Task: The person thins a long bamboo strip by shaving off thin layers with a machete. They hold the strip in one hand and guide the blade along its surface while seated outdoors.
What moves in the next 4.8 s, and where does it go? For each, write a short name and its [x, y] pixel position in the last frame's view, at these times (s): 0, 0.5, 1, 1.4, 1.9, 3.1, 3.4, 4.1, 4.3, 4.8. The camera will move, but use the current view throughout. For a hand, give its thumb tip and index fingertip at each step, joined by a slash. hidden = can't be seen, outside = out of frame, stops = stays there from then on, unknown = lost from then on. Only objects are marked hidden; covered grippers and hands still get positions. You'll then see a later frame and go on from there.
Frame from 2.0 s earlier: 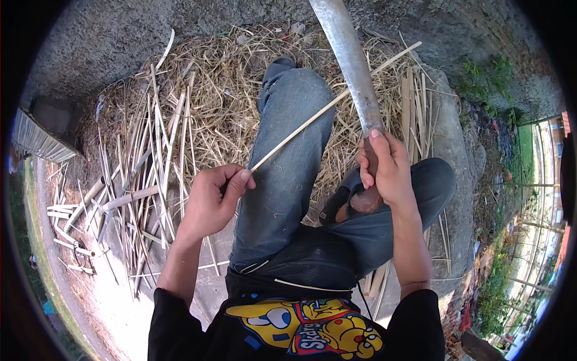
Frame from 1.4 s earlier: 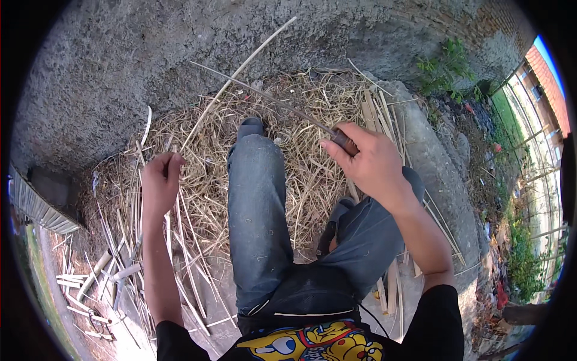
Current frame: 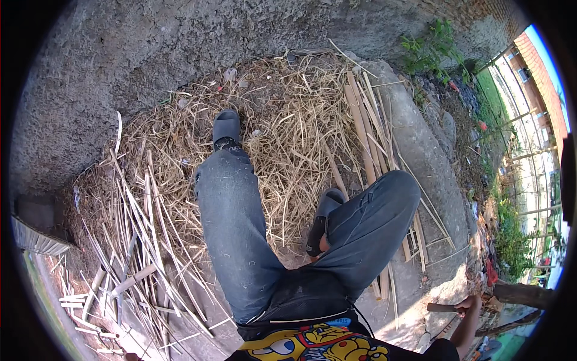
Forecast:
machete with wooden handle: [446, 309] [493, 59] outside [355, 76] [299, 101] [245, 156] [276, 136] [288, 129] [270, 163] [232, 202]
long thin bamboo strip: hidden hidden [138, 8] [33, 105] [154, 184] [267, 146] [273, 157] [273, 161] [272, 177] [269, 153]
right hand: [461, 306]/[465, 305] [500, 72]/[507, 75] [362, 26]/[372, 22] [293, 170]/[309, 157] [288, 180]/[301, 168] [272, 212]/[295, 205] [297, 173]/[302, 186] [304, 158]/[307, 178] [293, 192]/[298, 209] [264, 224]/[273, 239]

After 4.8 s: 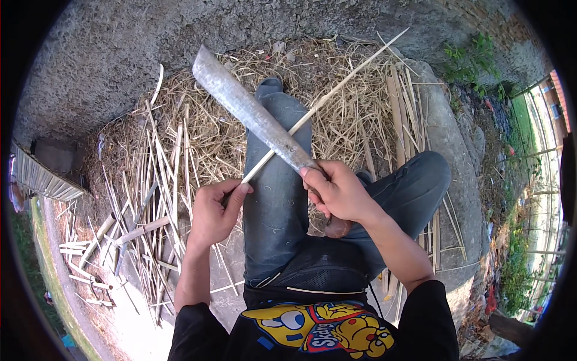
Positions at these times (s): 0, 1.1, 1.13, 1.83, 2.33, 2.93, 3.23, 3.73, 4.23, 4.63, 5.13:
machete with wooden handle: [278, 140] [300, 110] [298, 114] [311, 104] [301, 116] [290, 120] [295, 117] [327, 99] [278, 140] [270, 145] [331, 81]
long thin bamboo strip: [321, 103] [315, 102] [316, 105] [315, 96] [318, 108] [323, 105] [323, 100] [307, 121] [331, 119] [320, 103] [312, 90]
left hand: [245, 186]/[247, 189] [236, 185]/[237, 190] [235, 186]/[236, 191] [242, 177]/[244, 185] [242, 183]/[245, 191] [253, 178]/[255, 188] [255, 174]/[256, 185] [225, 195]/[223, 191] [245, 185]/[243, 183] [245, 187]/[242, 186] [251, 179]/[258, 178]
right hand: [305, 167]/[310, 186] [314, 142]/[316, 162] [316, 141]/[317, 162] [321, 142]/[321, 163] [321, 151]/[324, 170] [316, 153]/[319, 175] [310, 154]/[312, 177] [330, 137]/[329, 157] [301, 168]/[305, 190] [294, 181]/[299, 204] [292, 142]/[304, 141]

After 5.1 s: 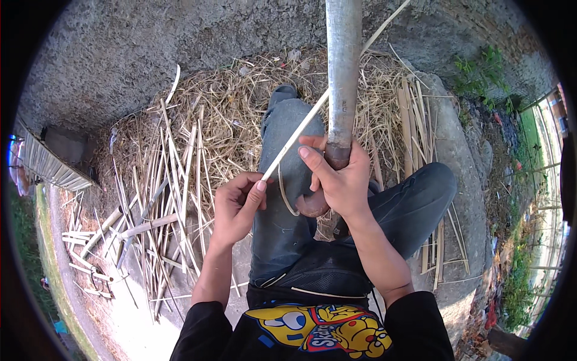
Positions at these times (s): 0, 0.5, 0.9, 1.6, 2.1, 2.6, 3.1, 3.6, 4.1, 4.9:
machete with wooden handle: [343, 90] [281, 82] [282, 103] [382, 99] [366, 87] [287, 144] [280, 157] [300, 97] [274, 154] [299, 103]
long thin bamboo strip: [325, 97] [288, 93] [208, 90] [258, 184] [256, 200] [283, 155] [281, 158] [286, 149] [284, 153] [287, 148]
left hand: [263, 180]/[270, 180] [262, 130]/[269, 117] [230, 111]/[240, 111] [258, 174]/[272, 166] [246, 207]/[241, 196] [252, 199]/[257, 202] [253, 205]/[259, 218] [255, 204]/[261, 216] [252, 208]/[254, 213] [247, 214]/[252, 226]
right hand: [304, 146]/[316, 145] [280, 155]/[293, 135] [282, 189]/[294, 169] [327, 140]/[341, 141] [327, 131]/[339, 136] [313, 180]/[330, 167] [311, 171]/[335, 161] [320, 139]/[345, 136] [308, 162]/[335, 153] [326, 143]/[346, 142]

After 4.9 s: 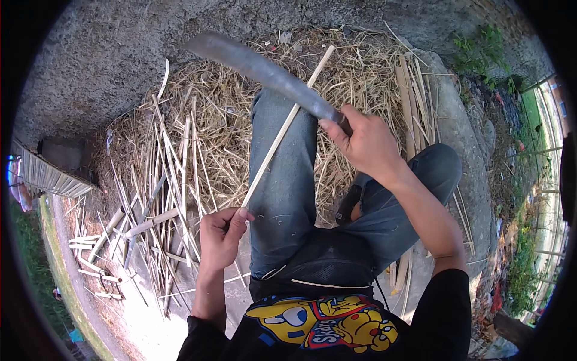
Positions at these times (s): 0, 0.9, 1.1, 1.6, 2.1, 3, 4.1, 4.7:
machete with wooden handle: [290, 87] [343, 42] [279, 105] [274, 158] [257, 186] [263, 125] [286, 95] [294, 80]
long thin bamboo strip: [281, 134] [278, 138] [280, 135] [286, 132] [290, 124] [287, 120] [293, 122] [294, 121]
left hand: [243, 206]/[249, 217] [237, 221]/[245, 235] [240, 215]/[250, 232] [249, 214]/[257, 231] [253, 204]/[261, 222] [255, 201]/[261, 220] [255, 190]/[258, 195] [247, 198]/[249, 202]
right hand: [321, 127]/[343, 125] [363, 75]/[377, 94] [315, 138]/[340, 134] [311, 172]/[337, 157] [296, 193]/[322, 178] [306, 146]/[332, 138] [314, 151]/[338, 139] [332, 121]/[354, 123]

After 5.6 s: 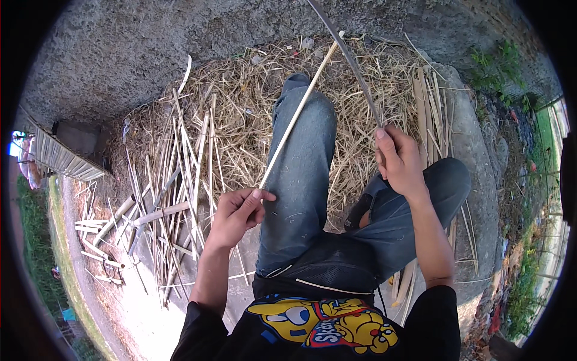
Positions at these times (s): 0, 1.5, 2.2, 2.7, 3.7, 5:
machete with wooden handle: [359, 77] [297, 96] [378, 53] [268, 173] [295, 95] [279, 160]
long thin bamboo strip: [297, 116] [309, 128] [296, 125] [306, 113] [317, 109] [319, 115]
left hand: [258, 187]/[272, 197] [261, 211]/[269, 219] [248, 215]/[258, 218] [268, 200]/[273, 196] [277, 203]/[282, 197] [264, 209]/[266, 204]
right hand: [377, 128]/[375, 147] [324, 151]/[348, 145] [387, 90]/[392, 108] [308, 201]/[333, 181] [329, 136]/[356, 129] [321, 180]/[346, 165]

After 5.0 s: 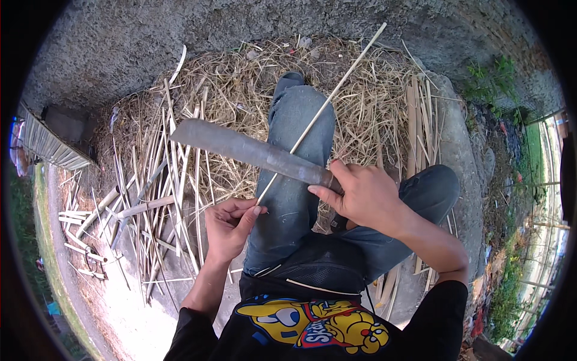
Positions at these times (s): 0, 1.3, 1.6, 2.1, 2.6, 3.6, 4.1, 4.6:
machete with wooden handle: [275, 159] [364, 19] [367, 34] [291, 134] [278, 155] [323, 68] [357, 45] [300, 100]
long thin bamboo strip: [317, 116] [307, 120] [302, 122] [309, 122] [313, 121] [309, 113] [301, 124] [306, 122]
left hand: [256, 207]/[258, 203] [248, 216]/[248, 212] [245, 215]/[245, 211] [251, 214]/[251, 209] [253, 214]/[253, 208] [251, 210]/[252, 210] [243, 222]/[244, 223] [251, 213]/[251, 213]
right hand: [318, 181]/[341, 167] [386, 43]/[398, 65] [379, 67]/[389, 91] [321, 171]/[345, 158] [316, 179]/[338, 160] [352, 114]/[369, 122] [375, 90]/[391, 99] [332, 142]/[350, 140]

